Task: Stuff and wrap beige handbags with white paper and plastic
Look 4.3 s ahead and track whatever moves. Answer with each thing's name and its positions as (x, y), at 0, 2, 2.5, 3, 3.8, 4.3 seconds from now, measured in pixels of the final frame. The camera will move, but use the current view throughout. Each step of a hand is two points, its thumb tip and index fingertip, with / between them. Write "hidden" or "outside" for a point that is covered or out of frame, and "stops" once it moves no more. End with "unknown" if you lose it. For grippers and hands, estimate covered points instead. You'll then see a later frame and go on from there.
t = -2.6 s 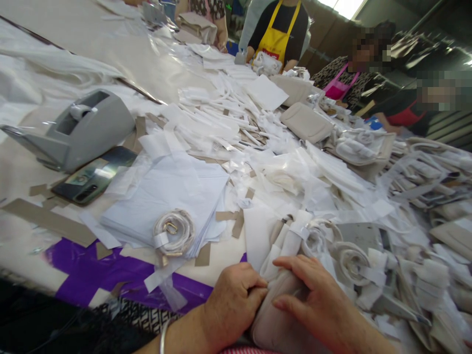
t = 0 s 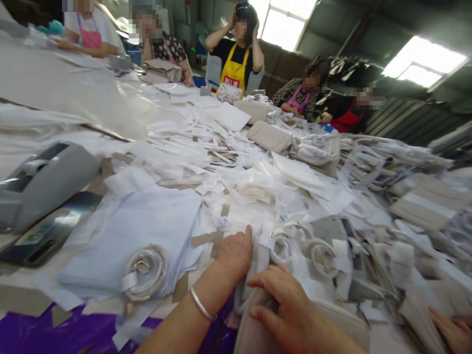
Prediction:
beige handbag with white wrapping: (288, 325) (336, 348) (299, 305) (283, 325) (270, 298) (276, 292)
right hand: (258, 311)/(249, 290) outside/(314, 286) outside/(236, 315) outside/(305, 344) outside/(265, 326) (282, 353)/outside

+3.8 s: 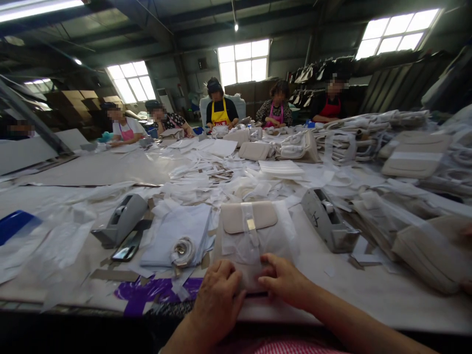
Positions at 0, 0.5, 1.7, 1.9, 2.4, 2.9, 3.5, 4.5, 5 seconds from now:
left hand: (238, 291)/(242, 282) (249, 280)/(256, 267) (256, 280)/(259, 271) (253, 269)/(255, 277) (258, 273)/(261, 271) (259, 274)/(263, 271) (254, 277)/(258, 271) stops
right hand: (263, 283)/(256, 264) (259, 267)/(261, 268) (263, 258)/(266, 256) (263, 259)/(265, 257) (261, 265)/(253, 258) (256, 265)/(252, 269) (268, 258)/(268, 264) (275, 272)/(274, 269) (277, 276)/(270, 268)

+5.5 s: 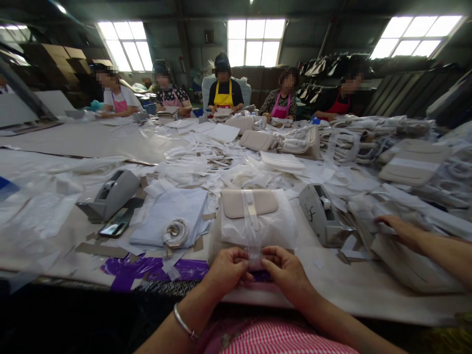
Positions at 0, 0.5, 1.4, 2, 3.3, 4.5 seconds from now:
left hand: (250, 263)/(251, 259) (245, 263)/(250, 261) (247, 267)/(251, 265) (249, 276)/(257, 267) (233, 267)/(229, 278) (235, 275)/(245, 267)
right hand: (262, 259)/(261, 253) (256, 266)/(255, 251) (253, 258)/(254, 248) (262, 260)/(260, 251) (247, 272)/(241, 244) (245, 259)/(241, 257)

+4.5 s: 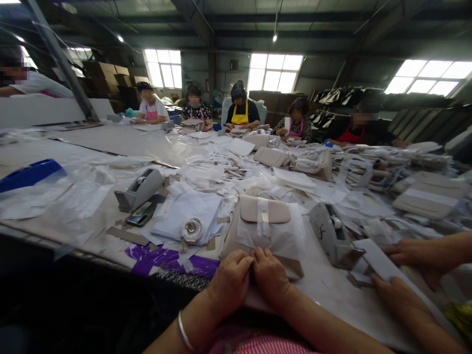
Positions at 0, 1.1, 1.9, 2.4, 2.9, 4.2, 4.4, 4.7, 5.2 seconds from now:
beige handbag with white wrapping: (263, 236) (264, 234) (268, 219) stops
left hand: (248, 273)/(257, 268) (257, 274)/(266, 271) (257, 246)/(273, 246) (267, 253)/(272, 239) (266, 238)/(264, 241) (265, 234)/(266, 229) stops
right hand: (255, 264)/(251, 261) (276, 286)/(272, 287) (271, 252)/(266, 255) unknown

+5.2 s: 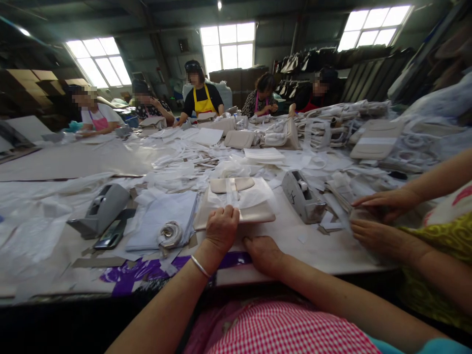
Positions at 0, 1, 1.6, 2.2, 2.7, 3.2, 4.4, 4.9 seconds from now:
beige handbag with white wrapping: (235, 204) (237, 219) (235, 218) (235, 217) (232, 187) (250, 199) (234, 199) (238, 191)
left hand: (234, 216)/(235, 213) (241, 253)/(243, 247) (231, 256)/(231, 256) (221, 248)/(220, 256) (228, 227)/(229, 231) (221, 206)/(222, 204) (226, 211)/(235, 202) (217, 203)/(228, 193)
right hand: (250, 248)/(246, 249) (248, 248)/(246, 251) (244, 241)/(245, 246) (239, 244)/(236, 243) (243, 197)/(246, 201) unknown

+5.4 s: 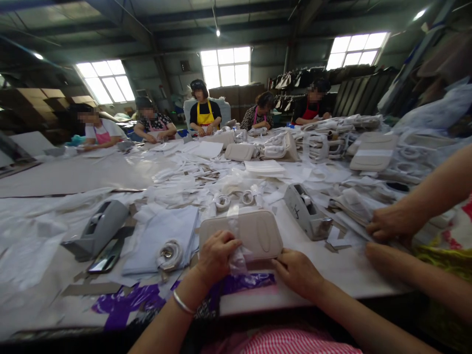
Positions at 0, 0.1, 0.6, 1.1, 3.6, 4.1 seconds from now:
beige handbag with white wrapping: (240, 237) (240, 239) (239, 245) (238, 245) (250, 230) (246, 233)
left hand: (238, 254)/(243, 245) (236, 248)/(241, 242) (232, 246)/(238, 246) (241, 273)/(247, 271) (237, 229)/(231, 224) (238, 225)/(232, 224)
right hand: (275, 260)/(277, 271) (273, 264)/(275, 277) (241, 260)/(239, 257) (244, 251)/(241, 255) (255, 211)/(251, 218) (259, 217)/(254, 220)

